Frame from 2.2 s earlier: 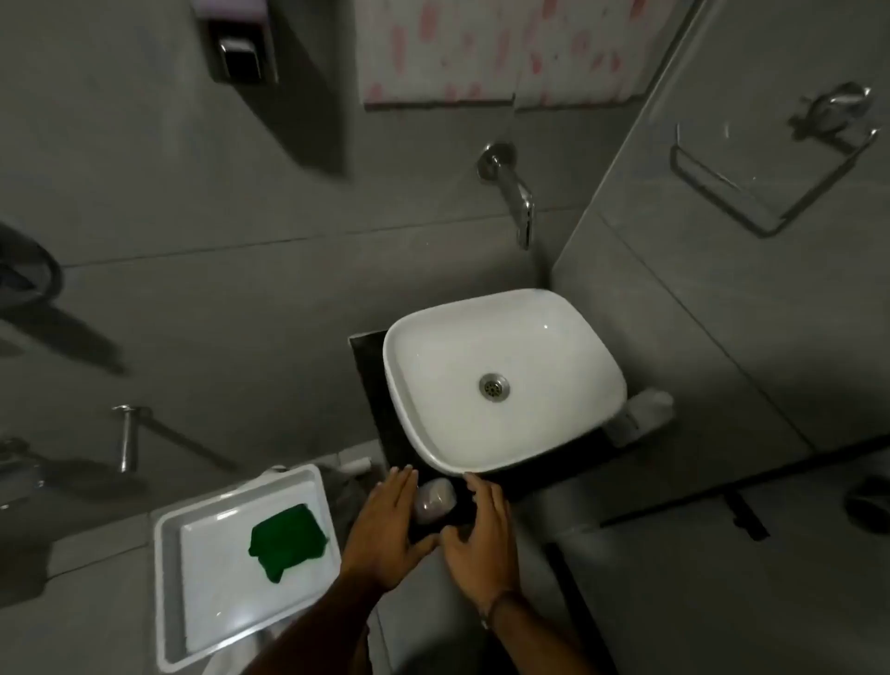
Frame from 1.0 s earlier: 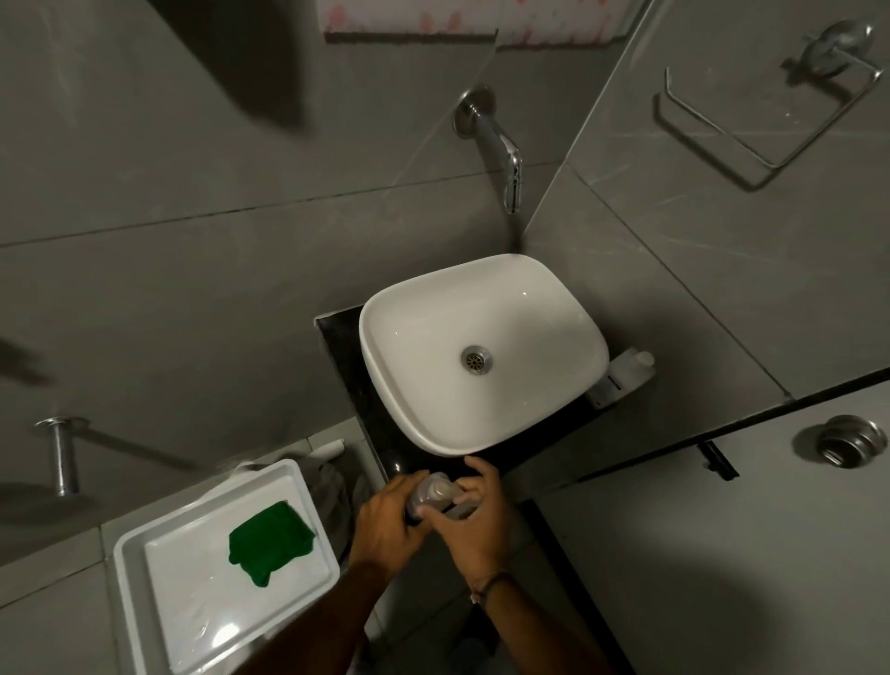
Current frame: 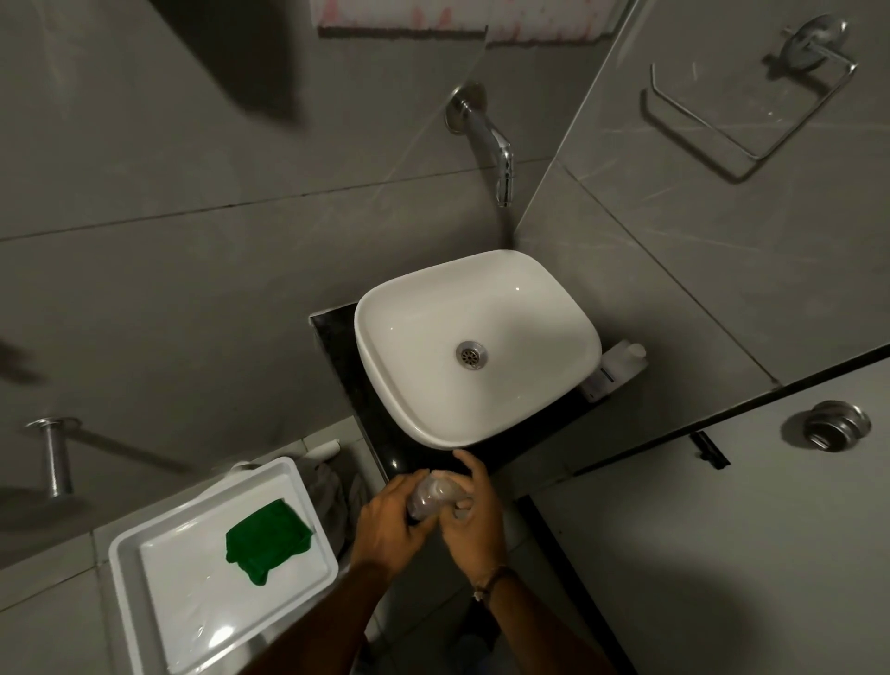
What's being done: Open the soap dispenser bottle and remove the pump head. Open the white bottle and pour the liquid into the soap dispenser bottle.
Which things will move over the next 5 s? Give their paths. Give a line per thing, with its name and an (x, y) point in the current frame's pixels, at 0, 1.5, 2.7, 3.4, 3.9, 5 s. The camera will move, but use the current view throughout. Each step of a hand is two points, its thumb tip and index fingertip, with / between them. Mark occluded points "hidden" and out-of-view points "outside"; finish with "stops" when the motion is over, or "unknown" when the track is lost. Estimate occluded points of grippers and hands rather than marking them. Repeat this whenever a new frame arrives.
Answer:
pump head with tube: (442, 488) (507, 460) (489, 453) stops
white refill bottle: (615, 370) (615, 370) (615, 370) (629, 364) (629, 364) (664, 357)
small white bottle cap: (637, 351) (637, 351) (637, 351) (642, 350) (638, 354) (715, 332)
left hand: (441, 511)/(428, 469) (435, 510)/(424, 463) (465, 512)/(433, 436) (653, 385)/(615, 342) (661, 374)/(618, 351) (701, 372)/(663, 334)
right hand: (435, 511)/(454, 451) (511, 456)/(511, 454) (526, 447)/(530, 464) (655, 407)/(661, 404) (670, 369)/(676, 360) (722, 353)/(694, 319)

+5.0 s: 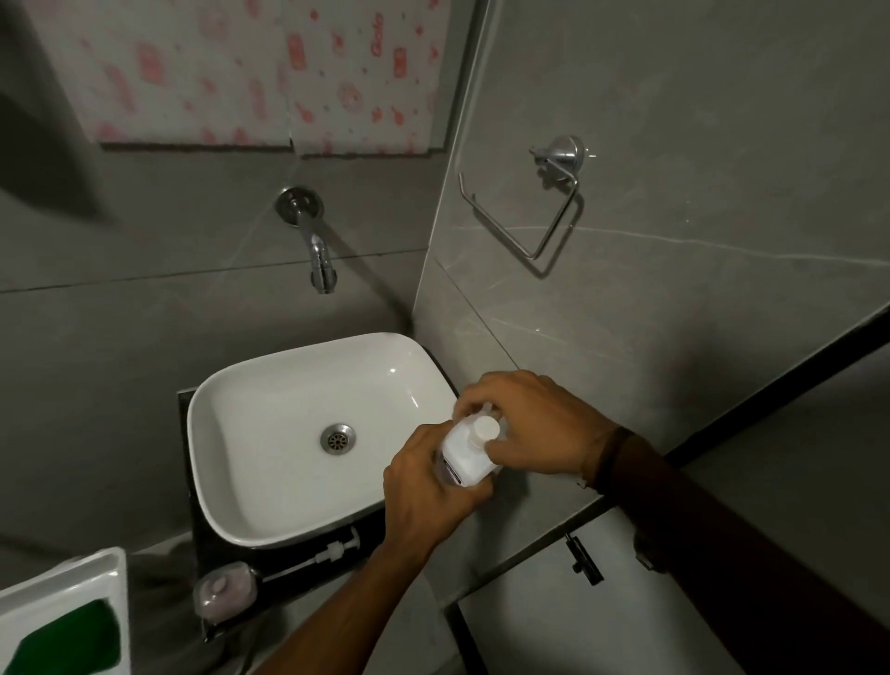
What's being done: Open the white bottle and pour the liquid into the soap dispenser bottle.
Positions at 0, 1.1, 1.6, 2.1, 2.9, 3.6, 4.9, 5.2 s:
clear soap dispenser bottle: (225, 592) (225, 592) (225, 592) (225, 592) (225, 592) (227, 590) (222, 592) (184, 590)
white refill bottle: (467, 452) (431, 472) (384, 533) (373, 552) (224, 652) outside (314, 586) (288, 541)
small white bottle cap: (485, 429) (497, 425) (450, 487) (408, 512) (393, 521) stops
left hand: (490, 472)/(456, 428) (451, 496)/(428, 447) (410, 560)/(383, 506) (399, 579)/(380, 526) outside/(220, 619) outside (239, 628)/(222, 562) (208, 622)/(183, 565)
right hand: (480, 453)/(457, 413) (487, 443)/(497, 407) (449, 498)/(448, 491) (408, 514)/(408, 521) (296, 604)/(293, 564) (208, 636)/(220, 560) (262, 634)/(315, 560) (233, 587)/(303, 498)

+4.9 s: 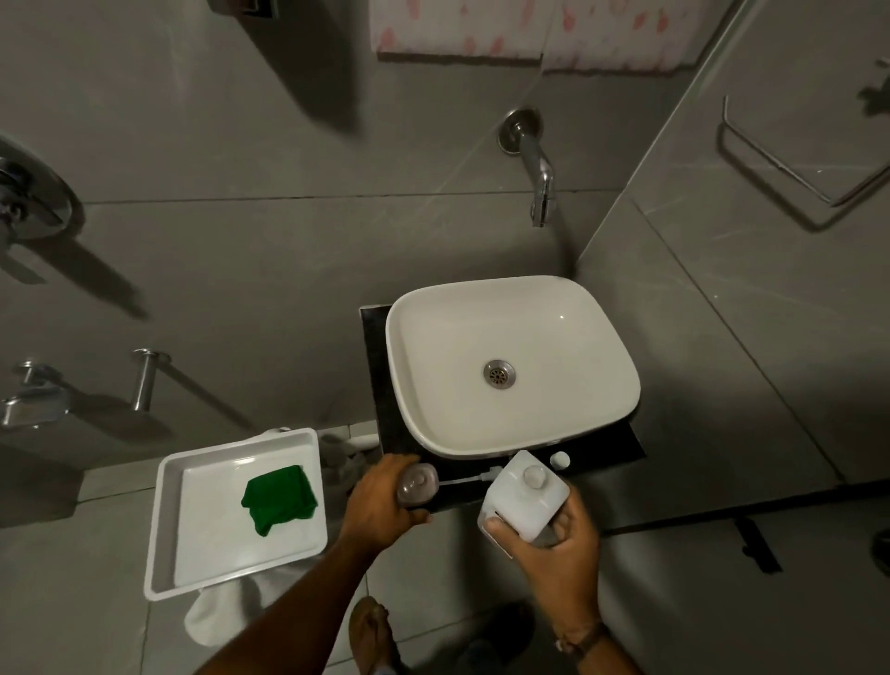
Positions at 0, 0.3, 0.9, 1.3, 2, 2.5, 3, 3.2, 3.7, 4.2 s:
clear soap dispenser bottle: (416, 484) (402, 475) (284, 321) (243, 321) (214, 331) (216, 333) (212, 333) stops
white refill bottle: (523, 501) (541, 458) (443, 193) (353, 156) (330, 163) (329, 156) (334, 148) (336, 145) (338, 139) (349, 136)
left hand: (436, 518)/(418, 460) (428, 507)/(403, 455) (333, 366)/(265, 259) (294, 375)/(220, 262) (263, 378)/(188, 264) (259, 378)/(190, 265) (258, 377)/(184, 267) (253, 379)/(182, 268) (249, 385)/(182, 273) (254, 391)/(191, 272)
right hand: (484, 529)/(527, 479) (501, 486)/(561, 422) (403, 279)/(420, 112) (373, 246)/(304, 53) (363, 224)/(264, 59) (355, 217)/(276, 53) (366, 205)/(278, 41) (366, 204)/(283, 37) (370, 196)/(283, 33) (372, 190)/(301, 24)

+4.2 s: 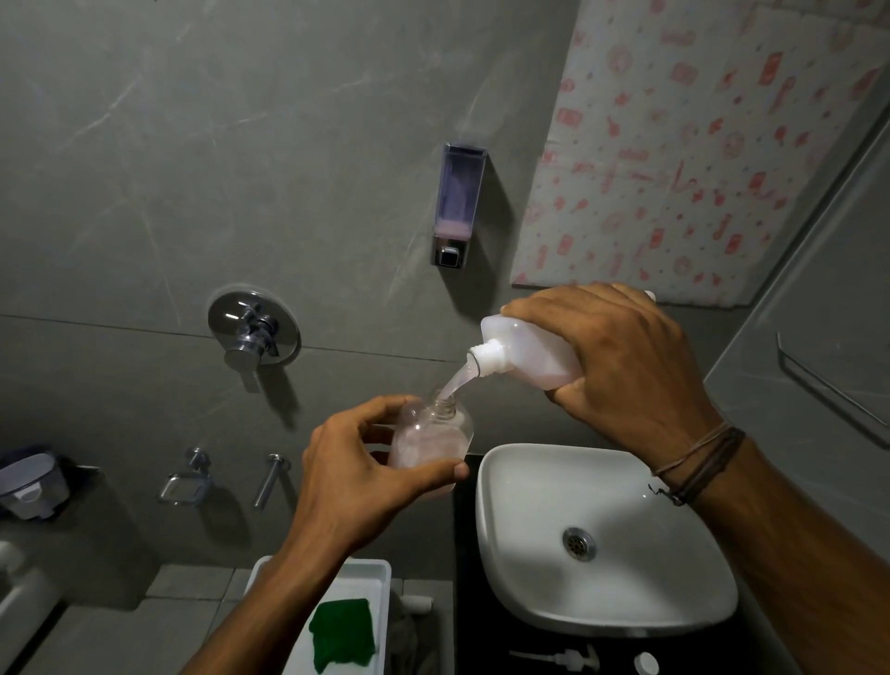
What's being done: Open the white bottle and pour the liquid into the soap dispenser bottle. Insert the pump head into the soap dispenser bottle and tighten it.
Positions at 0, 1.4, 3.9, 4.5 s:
clear soap dispenser bottle: (430, 443) (441, 446) (437, 607) (505, 611)
white refill bottle: (531, 352) (542, 352) (491, 637) (621, 674)
left hand: (465, 474)/(428, 404) (475, 477)/(436, 409) (464, 670)/(439, 583) outside/(508, 585)
right hand: (536, 377)/(522, 309) (547, 368)/(533, 309) (476, 658)/(505, 617) outside/(648, 653)

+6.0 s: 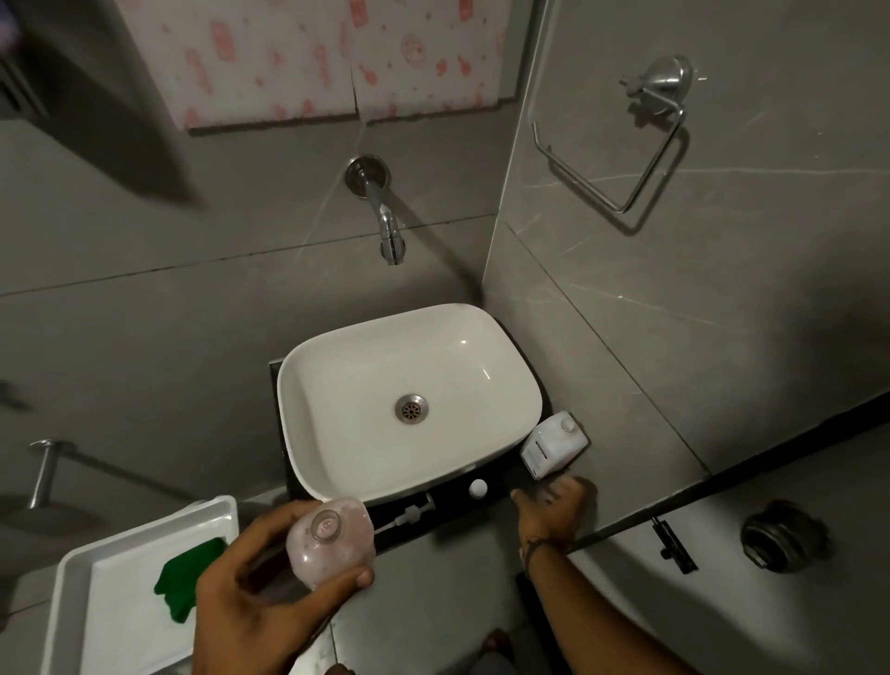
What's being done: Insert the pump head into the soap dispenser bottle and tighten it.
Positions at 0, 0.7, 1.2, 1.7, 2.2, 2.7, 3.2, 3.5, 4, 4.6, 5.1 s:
clear soap dispenser bottle: (331, 544) (204, 623) (170, 614) (179, 605) (146, 600) (159, 581) (166, 577) (169, 579) (181, 579) (185, 596) (205, 581)
pump head with tube: (409, 515) (402, 518) (377, 493) (115, 540) (106, 579) (114, 564) (129, 564) (120, 566) (101, 565) (135, 599) (141, 592)
left hand: (379, 600)/(337, 512) outside/(205, 591) (208, 665)/(168, 583) (207, 637)/(164, 573) (171, 606)/(118, 561) (178, 598)/(137, 551) (195, 600)/(149, 543) (199, 599)/(150, 541) (206, 605)/(162, 548) (207, 631)/(178, 554) (222, 619)/(193, 547)
right hand: (509, 498)/(546, 486) (394, 507)/(414, 511) (352, 505)/(358, 486) (93, 572)/(55, 529) (72, 636)/(97, 572) (68, 626)/(135, 483) (129, 590)/(140, 483) (124, 593)/(134, 477) (83, 614)/(117, 526) (172, 569)/(110, 584) (182, 560)/(114, 573)

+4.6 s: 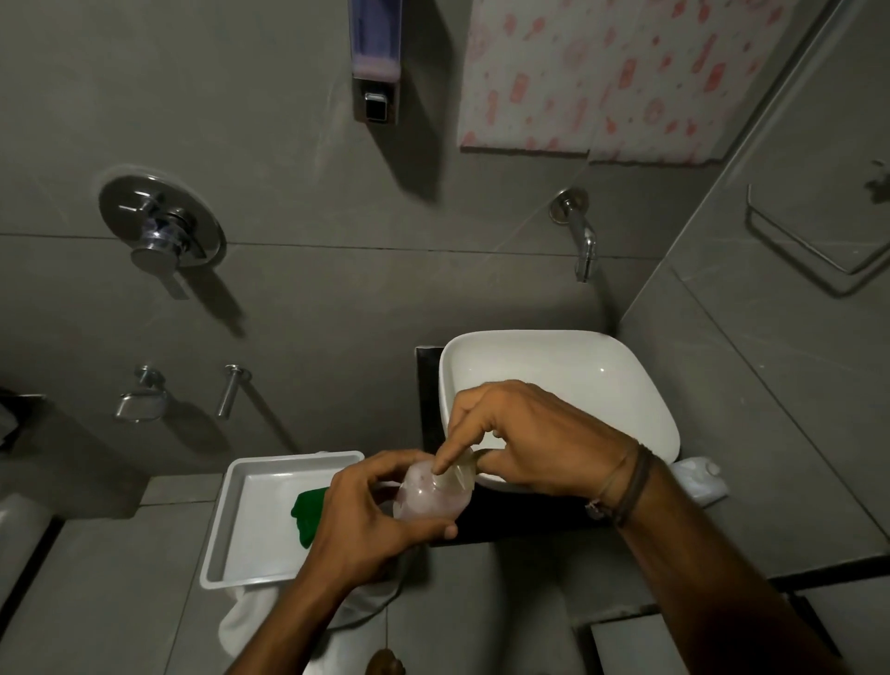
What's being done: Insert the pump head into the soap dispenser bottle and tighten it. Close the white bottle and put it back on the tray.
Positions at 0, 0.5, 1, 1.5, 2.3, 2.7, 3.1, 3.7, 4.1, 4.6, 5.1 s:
clear soap dispenser bottle: (431, 494) (432, 491) (438, 508) (459, 504) stops
pump head with tube: (452, 470) (450, 468) (448, 496) (464, 493) (459, 490) (452, 496) (452, 496) (452, 496) (452, 496) (452, 496) hidden
white refill bottle: (697, 482) (697, 482) (697, 482) (697, 482) (697, 482) (697, 482) (697, 482) (694, 482) (706, 488) (650, 474) (562, 447)
small white bottle cap: (596, 509) (596, 509) (596, 509) (596, 509) (596, 509) (596, 509) (596, 509) (598, 509) (622, 517) (642, 431) (558, 402)
left hand: (454, 523)/(435, 459) (450, 523)/(431, 461) (453, 549)/(439, 488) (474, 528)/(464, 487) (464, 535)/(443, 477) (484, 597)/(473, 560) (581, 541)/(572, 510) (624, 516)/(587, 504) (645, 518)/(624, 511) (660, 445)/(653, 414) (563, 432)/(576, 381)
right hand: (461, 461)/(428, 456) (460, 460)/(422, 451) (477, 547)/(466, 481) (473, 529)/(473, 489) (465, 528)/(470, 494) (544, 570)/(563, 542) (665, 521)/(711, 517) (665, 486)/(718, 485) (676, 488)/(728, 485) (616, 481)/(661, 444) (526, 465)/(575, 405)

